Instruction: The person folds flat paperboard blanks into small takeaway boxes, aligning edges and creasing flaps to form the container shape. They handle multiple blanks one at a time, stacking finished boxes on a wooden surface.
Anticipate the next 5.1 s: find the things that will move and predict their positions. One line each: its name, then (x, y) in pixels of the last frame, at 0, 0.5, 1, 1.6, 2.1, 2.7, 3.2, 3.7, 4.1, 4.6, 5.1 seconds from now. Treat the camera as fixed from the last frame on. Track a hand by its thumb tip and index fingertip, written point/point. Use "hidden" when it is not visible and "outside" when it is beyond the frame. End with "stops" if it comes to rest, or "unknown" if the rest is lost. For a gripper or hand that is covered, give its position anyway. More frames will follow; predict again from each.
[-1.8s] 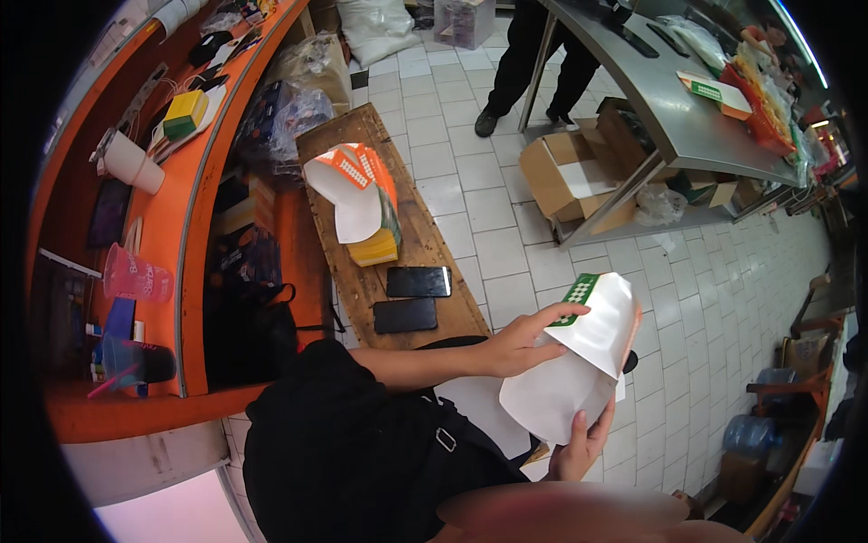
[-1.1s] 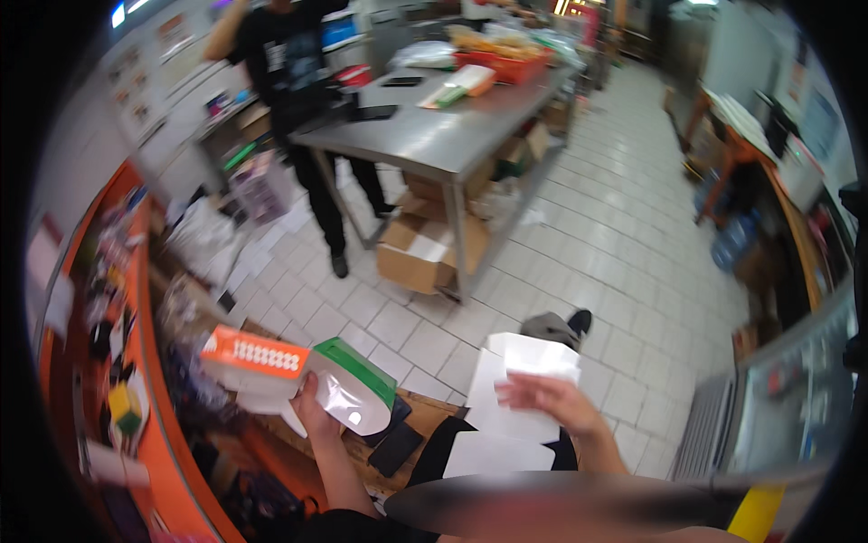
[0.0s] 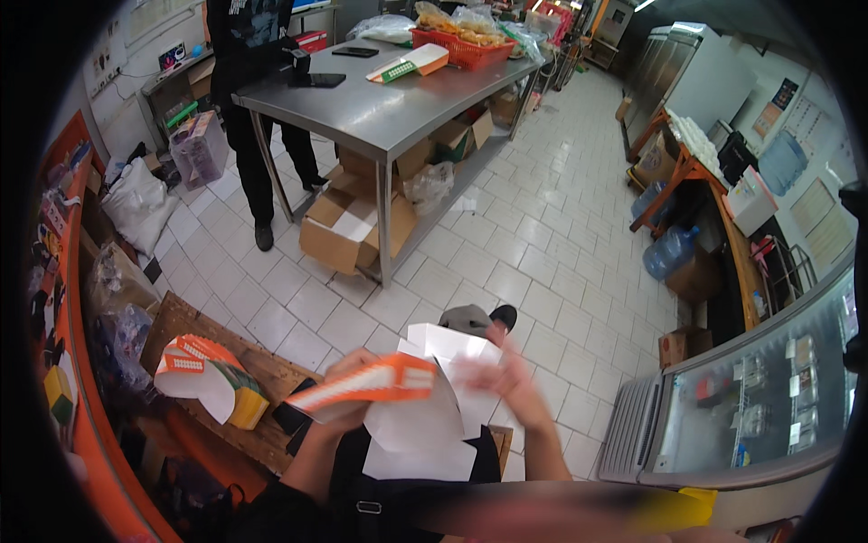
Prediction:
folded orange, green and white takeaway box: (396, 396) (354, 367) (328, 392) (184, 410) (184, 391) (206, 375) (217, 374) (209, 376) stops
stack of flat white paperboard blanks: (448, 400) (448, 400) (448, 400) (448, 400) (448, 400) (448, 400) (448, 400) (448, 400) (448, 400) (437, 409) (429, 403)
left hand: (386, 383)/(381, 365) (366, 369)/(349, 343) (309, 374)/(316, 347) (174, 413)/(168, 407) (197, 402)/(195, 402) (211, 393)/(208, 390) (223, 400)/(210, 391) (225, 427)/(207, 413) (373, 395)/(354, 361) (427, 413)/(385, 365) (406, 398)/(388, 377)
right hand: (501, 378)/(497, 330) (412, 407)/(414, 357) (388, 407)/(387, 357) (350, 422)/(331, 386) (243, 388)/(231, 381) (247, 381)/(237, 367) (252, 378)/(253, 374) (371, 306)/(375, 299) (519, 408)/(527, 403) (438, 446)/(476, 415) (433, 442)/(487, 412)

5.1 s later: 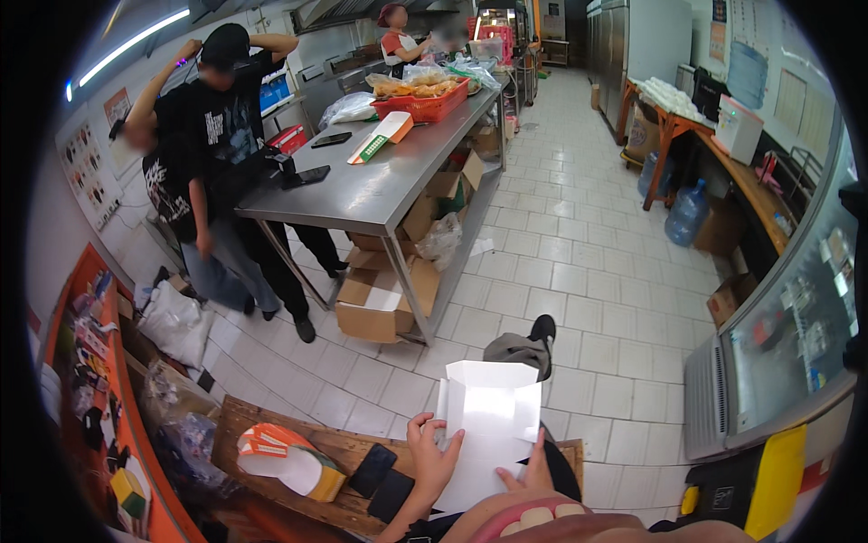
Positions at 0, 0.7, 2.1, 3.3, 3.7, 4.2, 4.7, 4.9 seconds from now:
stack of flat white paperboard blanks: (486, 434) (483, 431) (485, 407) (491, 427) (497, 435) (487, 450) (506, 432) (499, 357)
left hand: (463, 436)/(442, 421) (459, 418)/(447, 399) (532, 457)/(522, 423) (467, 441)/(445, 418) (468, 460)/(452, 438) (453, 470)/(447, 440) (434, 454)/(429, 424) (376, 386)/(343, 362)
right hand: (500, 470)/(544, 428) (530, 449)/(543, 424) (525, 408)/(517, 405) (538, 465)/(545, 471) (556, 406)/(567, 388) (507, 376)/(502, 360) (558, 361)/(554, 343) (564, 393)/(571, 375)

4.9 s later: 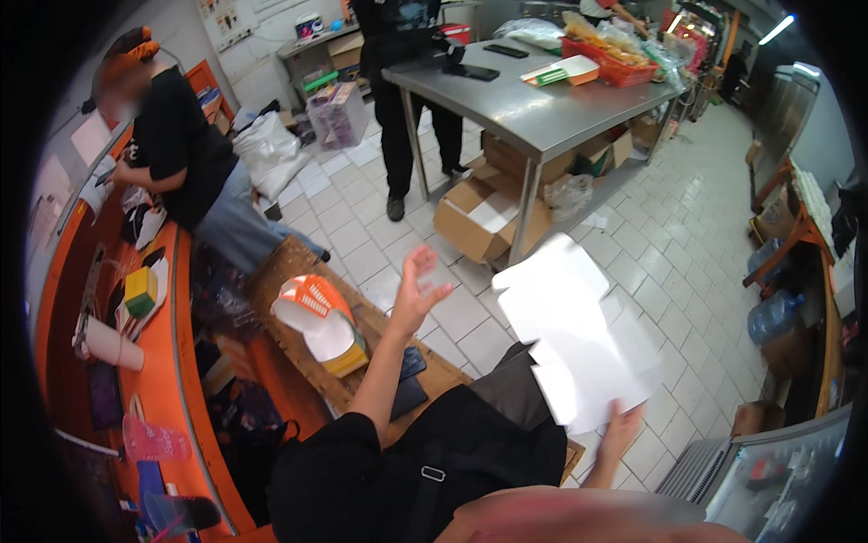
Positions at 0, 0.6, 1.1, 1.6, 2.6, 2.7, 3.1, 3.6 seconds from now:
stack of flat white paperboard blanks: (576, 333) (524, 383) (527, 383) (529, 380) (511, 432) (520, 408) (524, 361) (524, 361)
printed paperboard box blank with white inside: hidden (525, 383) (527, 383) (529, 380) (553, 371) (547, 316) (593, 384) (564, 376)
left hand: (459, 296)/(438, 257) (518, 364)/(512, 328) (490, 477)/(508, 458) (493, 464)/(499, 456) (498, 384)/(493, 375) (467, 345)/(457, 334) (544, 445)/(539, 442) (534, 449)/(534, 437)
right hand: (611, 401)/(624, 388) (511, 471)/(528, 442) (519, 465)/(537, 435) (514, 459)/(528, 438) (517, 464)/(534, 447) (516, 465)/(536, 447) (592, 455)/(603, 422) (559, 435)/(567, 417)

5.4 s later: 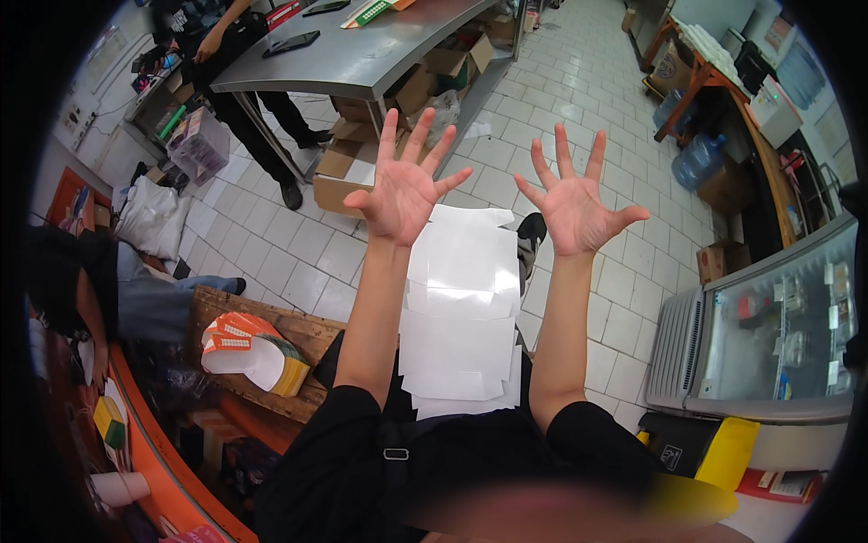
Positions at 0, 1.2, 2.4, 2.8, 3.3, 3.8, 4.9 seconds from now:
stack of flat white paperboard blanks: (464, 326) (464, 326) (455, 318) (466, 416) stops
printed paperboard box blank with white inside: (461, 305) (461, 305) (458, 297) (464, 287) (457, 324) (448, 265) (457, 309)
left hand: (346, 205)/(403, 106) (266, 251)/(307, 203) (441, 241)/(427, 220) (428, 234)/(417, 209) (416, 272)/(408, 261) (376, 231)/(369, 206) (443, 283)/(409, 240)
right hand: (652, 220)/(602, 133) (651, 286)/(630, 247) (507, 328)/(517, 302) (509, 329)/(520, 296) (514, 350)/(528, 327) (507, 359)/(502, 352) (505, 366)/(504, 350)

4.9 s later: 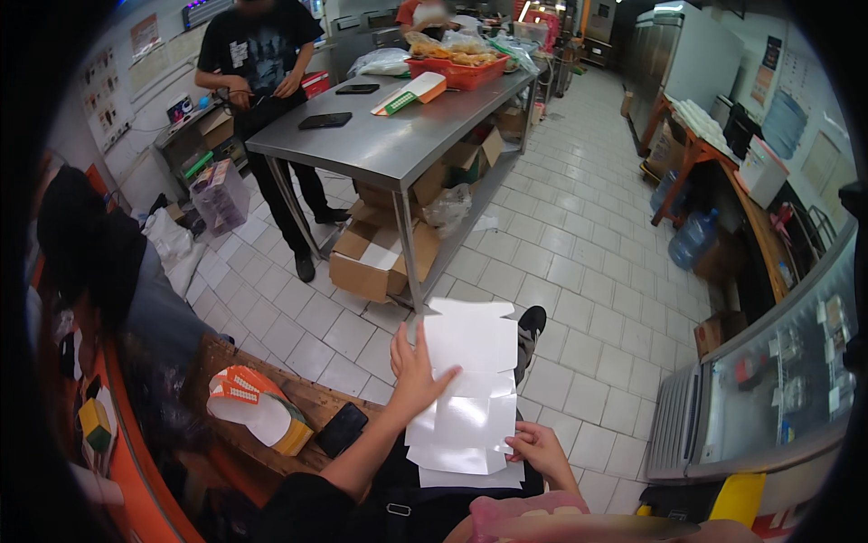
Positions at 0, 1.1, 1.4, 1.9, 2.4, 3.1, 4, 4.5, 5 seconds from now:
printed paperboard box blank with white inside: (465, 387) (468, 389) (464, 390) (463, 388) (483, 388) (475, 358) (430, 341) (415, 368) (432, 391)
left hand: (454, 363)/(426, 323) (500, 416)/(494, 417) (498, 412)/(495, 408) (504, 417)/(501, 385) (502, 418)/(499, 389) (485, 438)/(491, 406) (445, 416)/(453, 360) (404, 356)/(397, 345) (448, 374)/(450, 361)
right hand: (507, 441)/(506, 427) (511, 415)/(508, 412) (510, 410)/(506, 412) (516, 411)/(512, 415) (513, 416)/(510, 418) (499, 445)/(500, 433) (474, 404)/(464, 390) (470, 397)/(470, 390) (507, 374)/(514, 363)

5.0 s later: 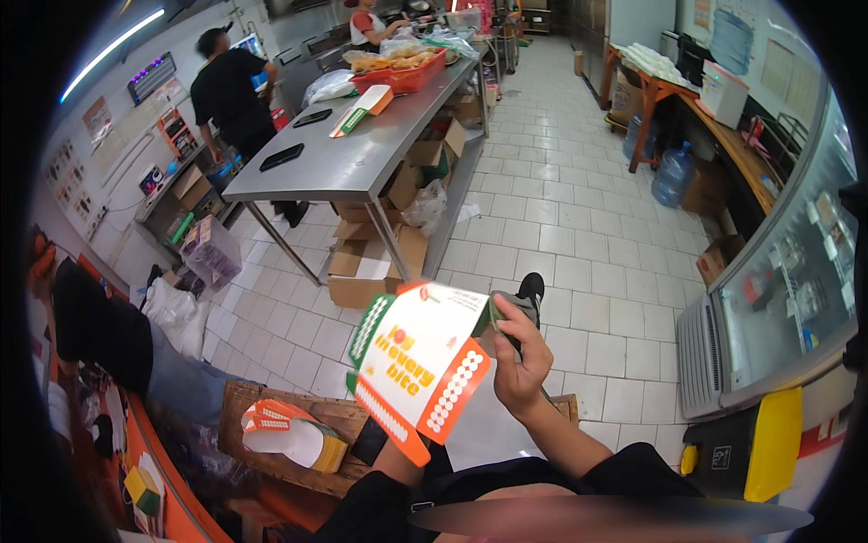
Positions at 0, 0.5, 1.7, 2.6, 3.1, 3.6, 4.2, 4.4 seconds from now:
printed paperboard box blank with white inside: (420, 360) (426, 362) (461, 301) (453, 320) (441, 328) (430, 341) (419, 367) (421, 330)
left hand: (443, 349)/(442, 337) (462, 362)/(457, 341) (435, 353)/(424, 332) (485, 325)/(478, 318) (483, 326)/(470, 320) (476, 331)/(465, 321) (492, 391)/(461, 339) (499, 378)/(486, 351)
right hand: (493, 335)/(497, 324) (495, 335)/(488, 324) (492, 359)/(477, 351) (521, 323)/(502, 306) (515, 318)/(489, 313) (497, 334)/(478, 325) (494, 365)/(485, 350) (482, 369)/(488, 347)

